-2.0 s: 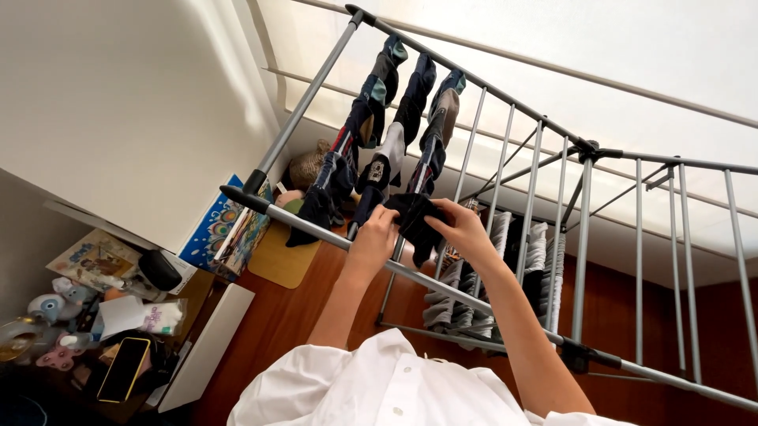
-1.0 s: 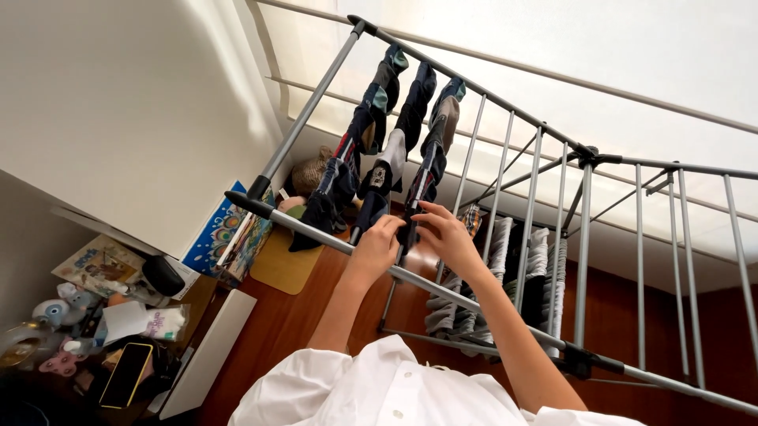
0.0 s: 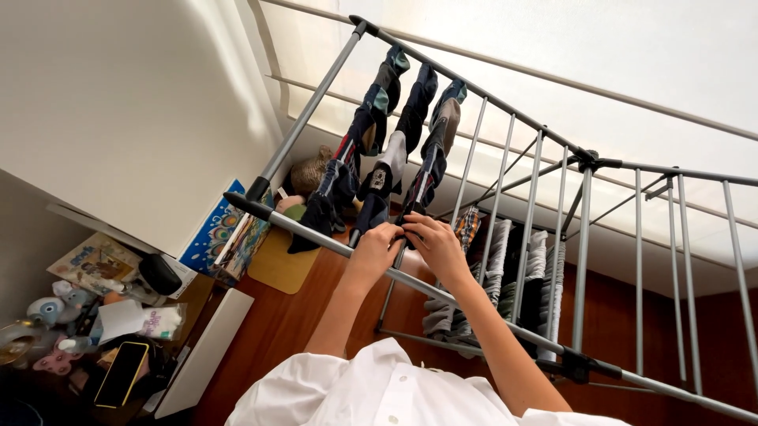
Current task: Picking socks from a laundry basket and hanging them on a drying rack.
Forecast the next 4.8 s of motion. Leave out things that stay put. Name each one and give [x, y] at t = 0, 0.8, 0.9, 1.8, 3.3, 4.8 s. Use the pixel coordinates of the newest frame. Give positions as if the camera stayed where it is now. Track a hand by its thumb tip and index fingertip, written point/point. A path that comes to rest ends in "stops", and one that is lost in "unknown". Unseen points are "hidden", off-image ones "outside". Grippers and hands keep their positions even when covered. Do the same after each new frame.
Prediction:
left hand: [402, 240]/[402, 232] [397, 237]/[400, 231] [397, 236]/[400, 231] [394, 242]/[402, 236] outside outside
right hand: [409, 235]/[407, 225] [412, 237]/[407, 223] [412, 237]/[407, 223] [529, 256]/[525, 244] [500, 358]/[485, 354] outside

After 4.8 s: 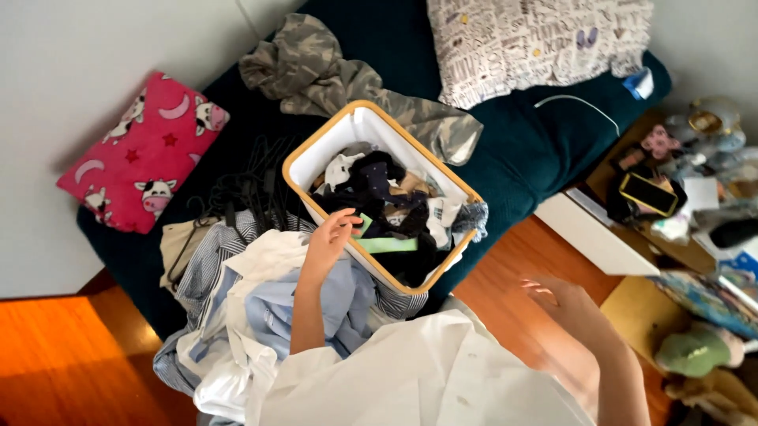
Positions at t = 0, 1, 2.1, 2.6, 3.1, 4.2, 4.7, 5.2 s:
navy dotted sock with tan heel: [378, 181] [390, 195] [578, 206] [601, 256] [565, 225] [582, 301] [613, 367] outside
left hand: [350, 224]/[354, 211] [388, 201]/[383, 188] [570, 217]/[590, 193] [663, 263]/[701, 189] [495, 159]/[501, 136] [510, 199]/[504, 223] [532, 260]/[544, 238] outside
right hand: [536, 297]/[525, 280] [493, 225]/[481, 213] [639, 189]/[619, 167] [608, 256]/[633, 234] [642, 291]/[642, 280] [690, 355]/[665, 359] [687, 389]/[659, 382] outside

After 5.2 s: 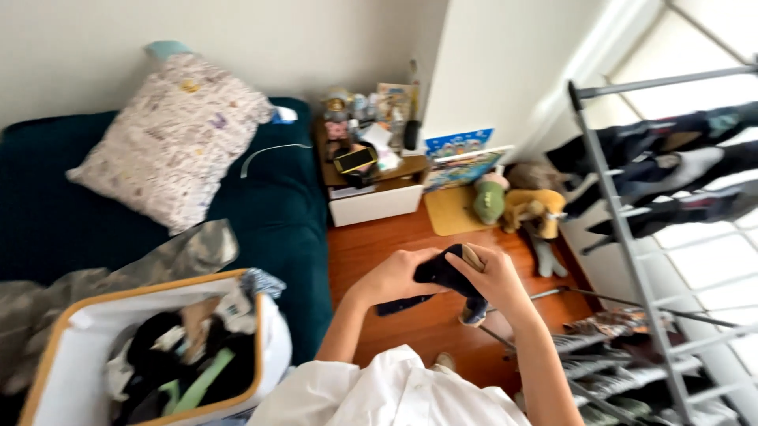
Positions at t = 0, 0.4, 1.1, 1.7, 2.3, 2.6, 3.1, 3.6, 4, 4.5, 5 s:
navy dotted sock with tan heel: [441, 272] [545, 265] [572, 224] [625, 222] [637, 205] [661, 157] [595, 173] [582, 177] [573, 183] [575, 179] [573, 176]
left hand: [445, 292]/[452, 249] [490, 268]/[483, 258] [525, 160]/[522, 164] [560, 176]/[574, 167] [559, 177]/[576, 166] [562, 176]/[595, 141] [560, 172]/[594, 140] [559, 173]/[594, 143] [564, 171]/[581, 168] [563, 172]/[571, 171] [564, 173]/[571, 170]
right hand: [452, 259]/[465, 267] [590, 253]/[609, 280] [627, 247]/[631, 265] [669, 225]/[655, 235] [668, 197]/[653, 212] [683, 145]/[670, 154] [617, 170]/[610, 184] [598, 183]/[600, 181] [582, 193]/[583, 182] [595, 185]/[598, 164] [585, 184]/[588, 168]

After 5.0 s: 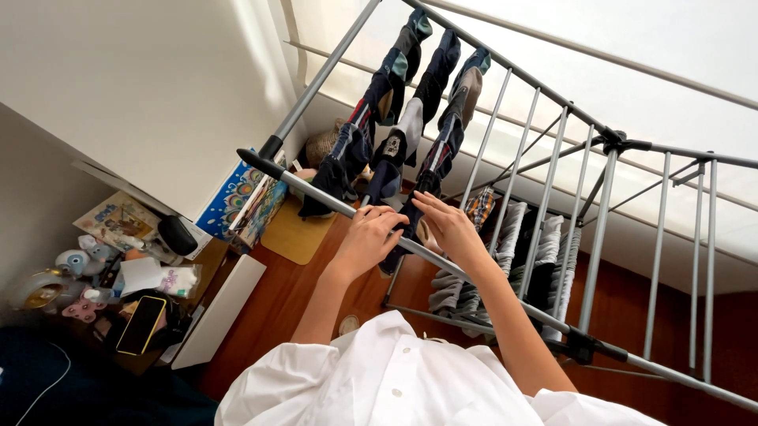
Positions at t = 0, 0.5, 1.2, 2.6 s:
navy dotted sock with tan heel: [410, 221] [411, 222] [409, 217] [431, 226]
left hand: [402, 232]/[405, 222] [401, 230]/[406, 219] [401, 237]/[405, 222] [405, 253]/[414, 229]
right hand: [425, 218]/[413, 201] [414, 227]/[408, 208] [416, 230]/[413, 223] [573, 261]/[568, 252]

